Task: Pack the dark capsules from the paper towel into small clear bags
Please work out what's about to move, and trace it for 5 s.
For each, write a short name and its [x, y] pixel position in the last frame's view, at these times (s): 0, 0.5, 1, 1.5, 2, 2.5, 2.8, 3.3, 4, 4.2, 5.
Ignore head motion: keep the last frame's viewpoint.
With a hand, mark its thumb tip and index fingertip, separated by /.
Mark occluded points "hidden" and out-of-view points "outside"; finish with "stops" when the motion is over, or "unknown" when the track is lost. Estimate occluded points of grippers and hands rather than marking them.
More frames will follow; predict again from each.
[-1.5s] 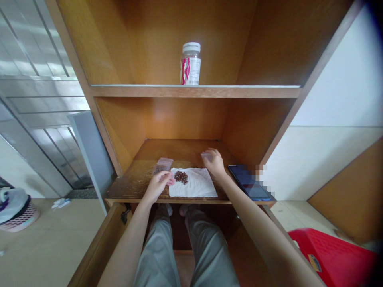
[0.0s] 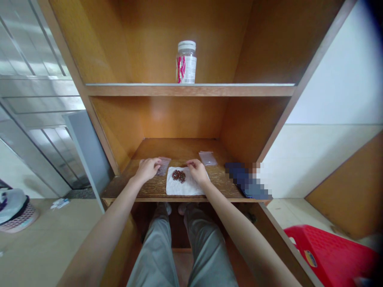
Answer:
small clear zip bag: [163, 165] [163, 165] [155, 154] [161, 166] [164, 168] [163, 168] [164, 175] stops
left hand: [161, 166]/[163, 163] [164, 167]/[165, 167] [153, 151]/[154, 151] [154, 164]/[156, 165] [161, 170]/[158, 167] [164, 173]/[154, 162] [164, 174]/[164, 174] stops
right hand: [191, 166]/[187, 164] [191, 165]/[187, 164] [191, 165]/[187, 163] [192, 165]/[187, 162] [181, 163]/[177, 164] [177, 168]/[175, 170] [173, 170]/[170, 174] [168, 171]/[165, 176] [167, 172]/[165, 175] stops

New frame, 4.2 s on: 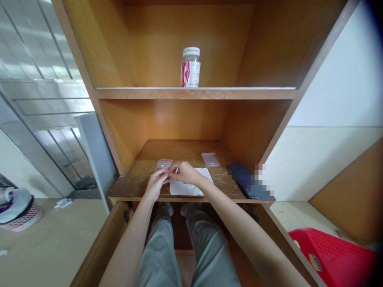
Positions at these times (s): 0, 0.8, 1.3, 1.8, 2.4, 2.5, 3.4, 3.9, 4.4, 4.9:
small clear zip bag: [168, 175] [168, 176] [168, 176] [169, 172] [169, 167] [169, 166] [168, 169] [170, 171] stops
left hand: [170, 173]/[170, 174] [170, 174]/[170, 174] [170, 174]/[169, 175] [170, 173]/[170, 175] [163, 169]/[163, 170] [161, 169]/[160, 170] [169, 174]/[166, 163] [172, 174]/[169, 166] [178, 177]/[174, 167] [173, 175]/[170, 166]
right hand: [171, 174]/[170, 176] [172, 175]/[171, 177] [173, 172]/[173, 173] [177, 168]/[172, 168] [176, 164]/[175, 166] [176, 162]/[175, 163] [179, 163]/[178, 166] [191, 162]/[187, 158] [190, 162]/[183, 160] [190, 162]/[184, 162]

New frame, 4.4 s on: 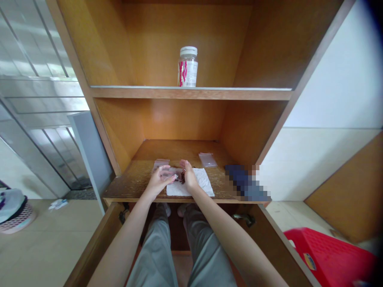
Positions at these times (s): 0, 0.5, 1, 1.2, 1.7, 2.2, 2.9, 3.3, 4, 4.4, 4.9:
small clear zip bag: [171, 173] [168, 172] [167, 170] [168, 167] [172, 173] [171, 175] [171, 181] [171, 181] [172, 183] stops
left hand: [175, 178]/[171, 167] [170, 175]/[167, 166] [170, 177]/[168, 166] [169, 175]/[166, 165] [166, 172]/[166, 167] [167, 173]/[166, 173] [167, 172]/[167, 173] [166, 173]/[168, 173] [167, 174]/[168, 174] stops
right hand: [187, 162]/[181, 161] [187, 163]/[181, 162] [179, 167]/[178, 170] [182, 165]/[180, 167] [183, 164]/[181, 165] [179, 167]/[178, 167] [176, 171]/[174, 173] [177, 169]/[174, 173] [176, 170]/[174, 174] [172, 175]/[171, 176] [172, 174]/[171, 175]

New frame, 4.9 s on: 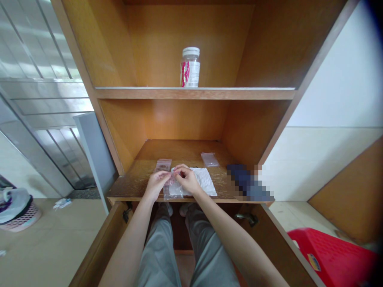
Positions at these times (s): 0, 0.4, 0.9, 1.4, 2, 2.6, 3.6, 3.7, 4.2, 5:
small clear zip bag: [173, 184] [172, 181] [174, 173] [204, 150] [206, 155] [208, 159] stops
left hand: [172, 175]/[172, 174] [168, 172]/[168, 171] [165, 170]/[170, 170] [172, 175]/[174, 176] [173, 175]/[174, 176] [172, 175]/[174, 176] [172, 174]/[174, 176] [172, 174]/[174, 176] [159, 169]/[160, 166] [165, 167]/[166, 167]
right hand: [175, 174]/[174, 175] [180, 169]/[180, 169] [184, 166]/[181, 169] [209, 151]/[209, 147] unknown

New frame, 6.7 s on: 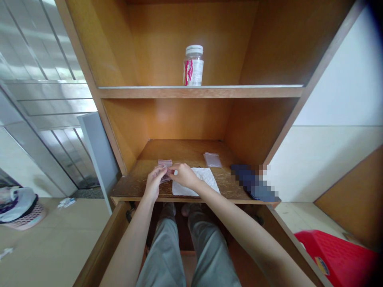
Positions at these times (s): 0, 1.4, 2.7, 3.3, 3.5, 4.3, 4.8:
small clear zip bag: [166, 175] [167, 171] [169, 170] [170, 169] [173, 170] stops
left hand: [166, 171]/[167, 172] [167, 171]/[167, 173] [170, 176]/[168, 164] [172, 175]/[170, 166] [174, 174]/[173, 166] [180, 175]/[178, 167] [179, 178]/[175, 166]
right hand: [170, 174]/[167, 175] [177, 166]/[174, 164] [178, 166]/[176, 168] [199, 162]/[195, 159] [199, 163]/[193, 160] [196, 163]/[191, 163] [189, 169]/[188, 171]

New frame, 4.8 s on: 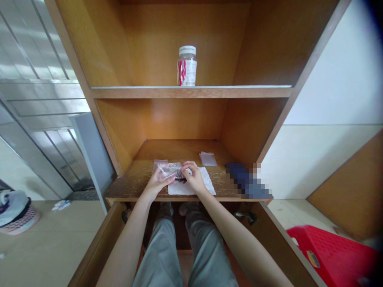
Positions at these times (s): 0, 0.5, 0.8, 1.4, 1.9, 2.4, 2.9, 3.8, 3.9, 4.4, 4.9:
small clear zip bag: [171, 170] [175, 170] [175, 181] [174, 182] [174, 182] [174, 185] [173, 189] [175, 176] [178, 170] [209, 153] [206, 158]
left hand: [173, 178]/[170, 166] [171, 175]/[170, 167] [172, 176]/[172, 173] [169, 173]/[169, 174] [168, 174]/[170, 175] [171, 175]/[172, 176] [173, 177]/[173, 177] [167, 172]/[169, 169] [168, 172]/[170, 170] [171, 174]/[173, 176] [171, 174]/[173, 176]
right hand: [184, 169]/[183, 171] [188, 165]/[185, 167] [181, 171]/[178, 169] [181, 171]/[179, 173] [181, 171]/[180, 173] [179, 173]/[177, 175] [177, 177]/[175, 178] [182, 171]/[180, 175] [189, 166]/[186, 167] [212, 152]/[212, 150] [211, 159]/[210, 154]

